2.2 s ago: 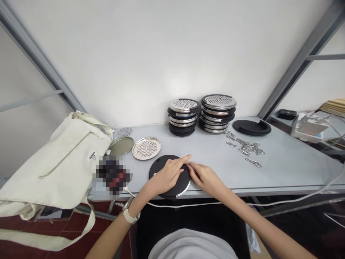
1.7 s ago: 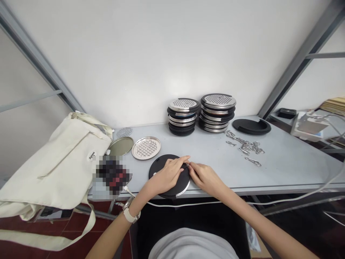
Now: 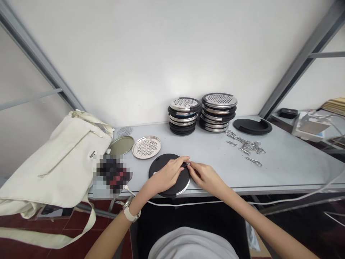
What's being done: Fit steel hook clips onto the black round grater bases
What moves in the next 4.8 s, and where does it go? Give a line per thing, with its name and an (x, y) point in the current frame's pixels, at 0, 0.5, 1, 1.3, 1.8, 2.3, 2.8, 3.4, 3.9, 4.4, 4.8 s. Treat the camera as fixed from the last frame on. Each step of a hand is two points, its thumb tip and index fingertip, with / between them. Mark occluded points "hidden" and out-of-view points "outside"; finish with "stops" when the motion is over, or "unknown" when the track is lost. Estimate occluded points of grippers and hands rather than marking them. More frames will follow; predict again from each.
right hand: (190, 167)/(188, 171) (190, 167)/(190, 172) (190, 167)/(191, 173) (190, 166)/(193, 174) (190, 167)/(191, 174) (190, 166)/(194, 174) (191, 166)/(195, 173) (190, 167)/(192, 173) (190, 166)/(192, 173) (190, 168)/(189, 172) (190, 167)/(189, 172)

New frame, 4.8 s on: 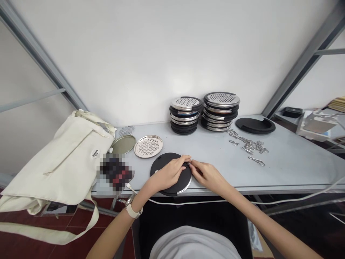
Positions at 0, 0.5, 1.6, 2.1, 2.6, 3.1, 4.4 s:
left hand: (185, 168)/(193, 159) (184, 168)/(193, 159) (184, 168)/(192, 159) (184, 168)/(191, 159) (186, 169)/(193, 161) (187, 169)/(195, 161) (187, 170)/(188, 168)

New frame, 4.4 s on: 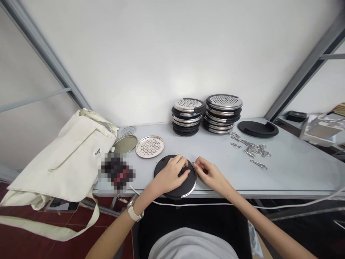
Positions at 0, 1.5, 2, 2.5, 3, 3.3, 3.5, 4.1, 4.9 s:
left hand: (189, 171)/(189, 170) (189, 171)/(193, 156) (189, 170)/(194, 157) (187, 171)/(188, 164) (189, 165)/(185, 164) (188, 164)/(185, 164) (188, 165)/(186, 164) (188, 165)/(186, 164) (190, 165)/(195, 159)

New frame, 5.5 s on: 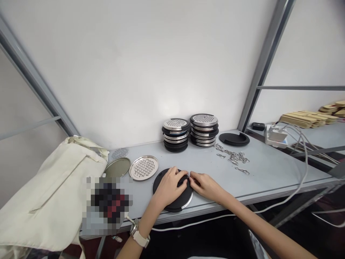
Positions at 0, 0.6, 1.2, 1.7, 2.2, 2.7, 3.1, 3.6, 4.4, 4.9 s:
left hand: (186, 180)/(189, 174) (186, 180)/(190, 174) (186, 181)/(190, 174) (186, 181)/(191, 175) (186, 181)/(190, 174) (186, 182)/(190, 165) stops

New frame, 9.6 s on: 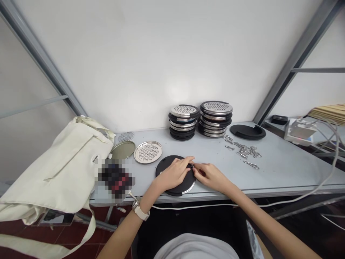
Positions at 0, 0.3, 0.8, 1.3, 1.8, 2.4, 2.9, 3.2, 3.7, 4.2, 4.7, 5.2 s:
right hand: (194, 170)/(199, 177) (194, 170)/(200, 177) (194, 170)/(201, 177) (195, 167)/(195, 174) (194, 167)/(194, 174) (194, 168)/(198, 176) (194, 168)/(196, 175) (194, 167)/(195, 174) (194, 169)/(195, 175) (195, 167)/(194, 171) (195, 166)/(194, 168) (194, 165)/(191, 166)

